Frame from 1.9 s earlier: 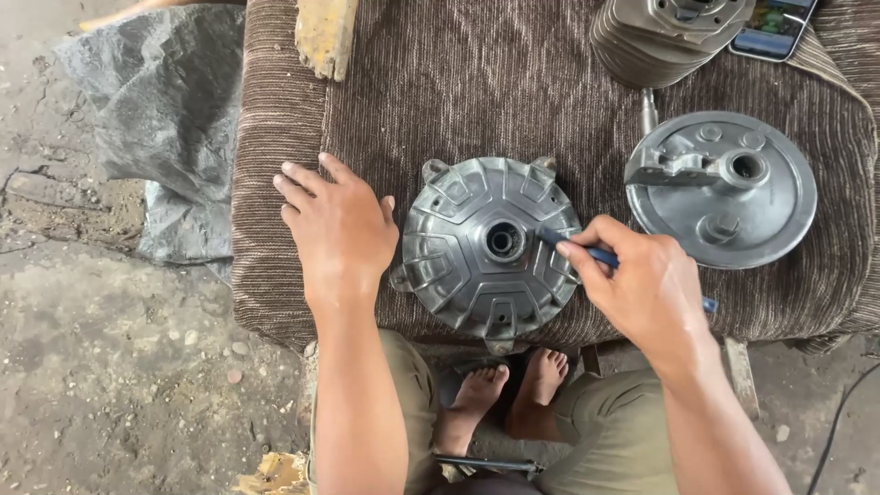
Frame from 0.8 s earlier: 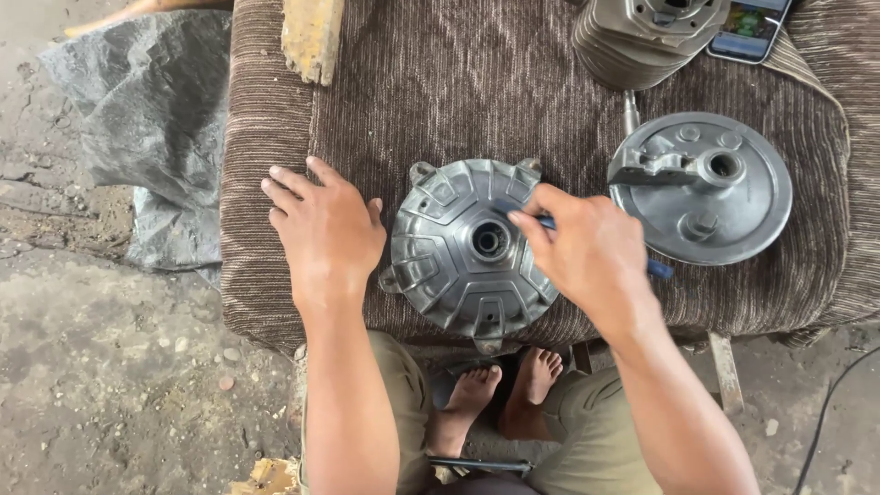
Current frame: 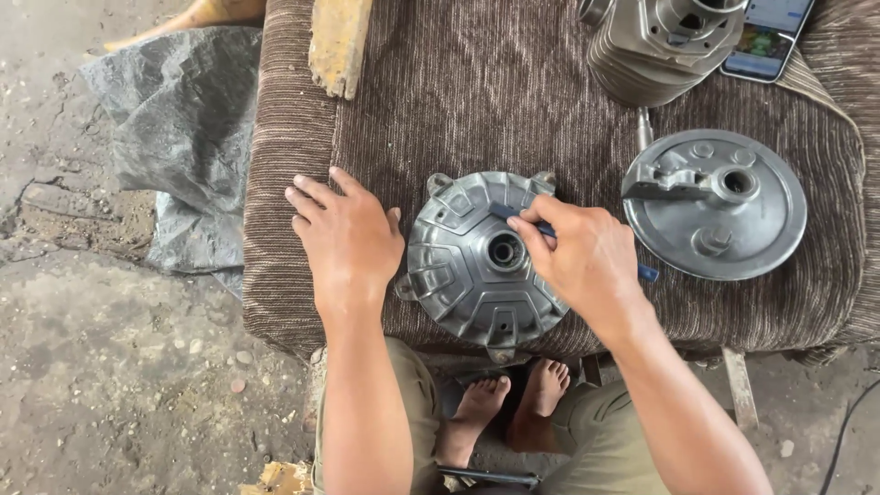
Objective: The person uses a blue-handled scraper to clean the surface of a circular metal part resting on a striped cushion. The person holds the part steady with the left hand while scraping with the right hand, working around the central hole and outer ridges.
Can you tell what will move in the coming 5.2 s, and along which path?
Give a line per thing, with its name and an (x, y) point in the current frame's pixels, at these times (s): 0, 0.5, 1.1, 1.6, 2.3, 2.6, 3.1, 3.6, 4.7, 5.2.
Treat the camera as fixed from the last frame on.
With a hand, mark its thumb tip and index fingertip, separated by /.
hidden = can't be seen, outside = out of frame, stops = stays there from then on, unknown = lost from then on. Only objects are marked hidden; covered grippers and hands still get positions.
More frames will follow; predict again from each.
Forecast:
blue-handled scraper: (547, 231) (575, 243) (579, 259) (570, 259) (576, 268) (571, 264) (573, 264) (577, 267) (564, 292) (567, 290)
right hand: (519, 227)/(526, 230) (546, 239)/(549, 242) (547, 247)/(545, 253) (547, 252)/(551, 261) (533, 286)/(541, 277) (530, 287)/(533, 271) (530, 287)/(536, 273) (532, 282)/(542, 266) (526, 293)/(526, 287) (528, 292)/(534, 292)

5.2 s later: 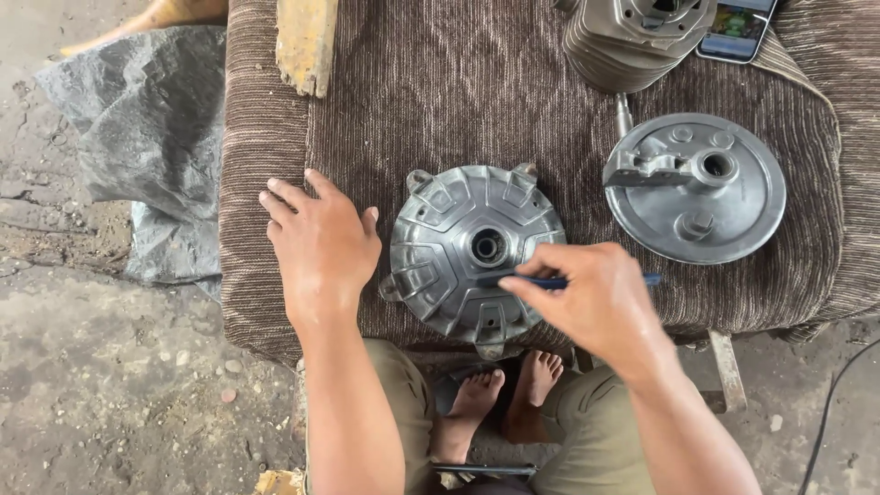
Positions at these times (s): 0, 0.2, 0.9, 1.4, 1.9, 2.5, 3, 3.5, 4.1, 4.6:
blue-handled scraper: (551, 283) (534, 286) (565, 278) (575, 272) (567, 274) (560, 246) (550, 247) (559, 253) (556, 249) (559, 258)
right hand: (512, 287)/(518, 287) (496, 291)/(500, 289) (522, 283)/(525, 280) (538, 272)/(545, 271) (530, 278)/(535, 276) (523, 242)/(528, 233) (525, 240)/(525, 238) (541, 251)/(526, 255) (536, 243)/(525, 246) (538, 251)/(527, 254)

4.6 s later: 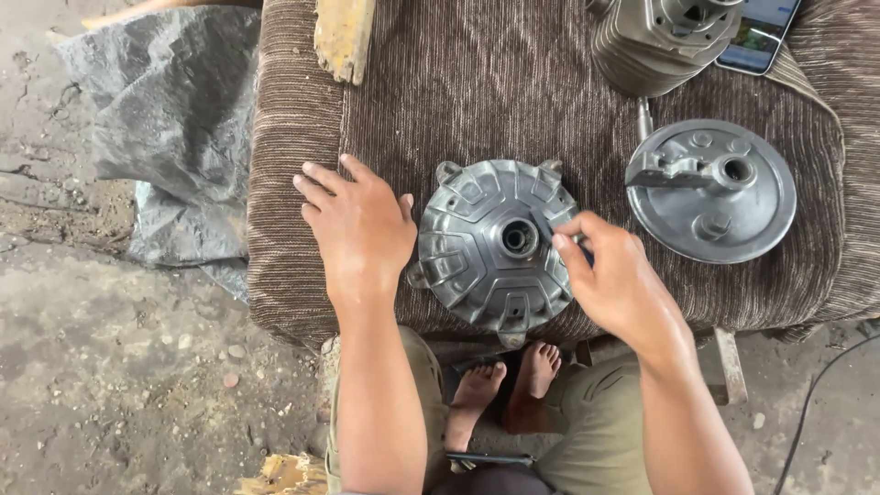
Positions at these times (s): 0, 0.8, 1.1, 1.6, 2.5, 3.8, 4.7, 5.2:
blue-handled scraper: (584, 250) (577, 266) (576, 266) (574, 279) (575, 295) (578, 274) (577, 286) (577, 288)
right hand: (565, 242)/(552, 246) (564, 246)/(554, 245) (561, 252)/(553, 250) (561, 262)/(555, 258) (556, 279)/(556, 274) (562, 251)/(553, 245) (563, 272)/(557, 262) (558, 269)/(554, 264)

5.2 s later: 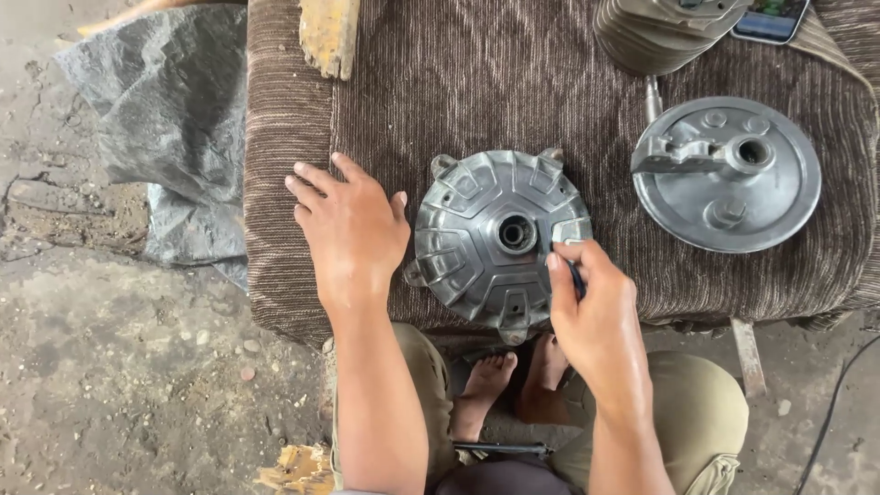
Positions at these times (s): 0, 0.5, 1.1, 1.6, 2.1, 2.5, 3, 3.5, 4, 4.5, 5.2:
blue-handled scraper: (577, 281) (576, 284) (555, 306) (550, 320) (561, 314) (532, 297) (548, 303) (542, 303) (540, 303) (538, 300) (572, 307)
right hand: (556, 262)/(554, 255) (556, 269)/(558, 262) (547, 308)/(533, 276) (529, 309)/(513, 277) (535, 303)/(525, 276) (513, 284)/(502, 271) (525, 285)/(513, 278) (517, 279)/(502, 273) (519, 277)/(502, 277) (518, 276)/(504, 278) (544, 286)/(533, 285)

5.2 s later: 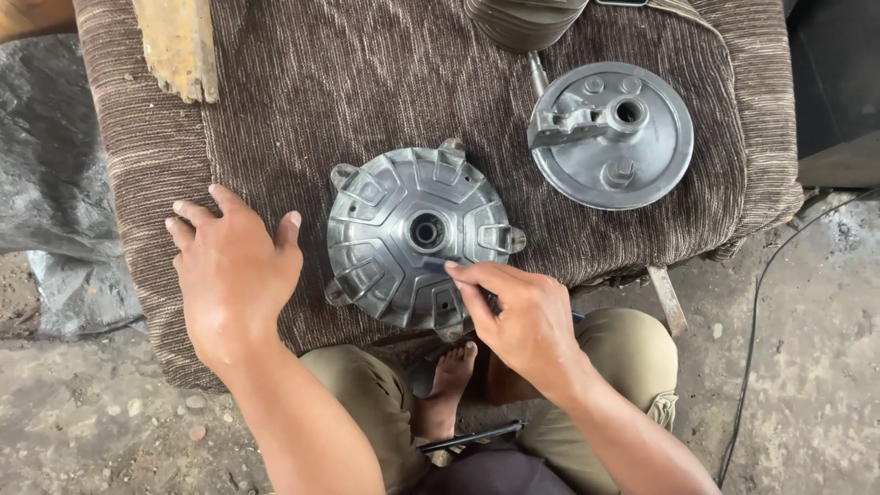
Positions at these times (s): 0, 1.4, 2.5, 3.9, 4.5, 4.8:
blue-handled scraper: (490, 297) (498, 276) (472, 247) (497, 233) (481, 227) (511, 259)
right hand: (459, 282)/(448, 283) (483, 253)/(463, 238) (480, 248)/(458, 234) (476, 236)/(450, 231) (458, 219)/(434, 214) (488, 248)/(463, 245)

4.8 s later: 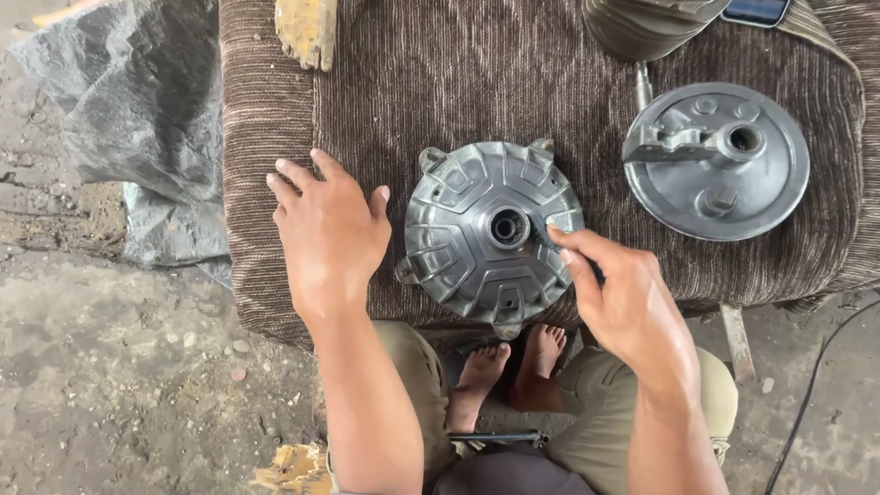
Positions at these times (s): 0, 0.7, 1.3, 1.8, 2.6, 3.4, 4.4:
blue-handled scraper: (591, 267) (575, 231) (582, 243) (580, 248) (588, 280) (572, 249) (584, 279)
right hand: (569, 251)/(542, 243) (554, 219)/(531, 210) (559, 225)/(536, 213) (560, 231)/(539, 219) (566, 260)/(544, 246) (554, 229)/(535, 213) (559, 260)/(550, 240)

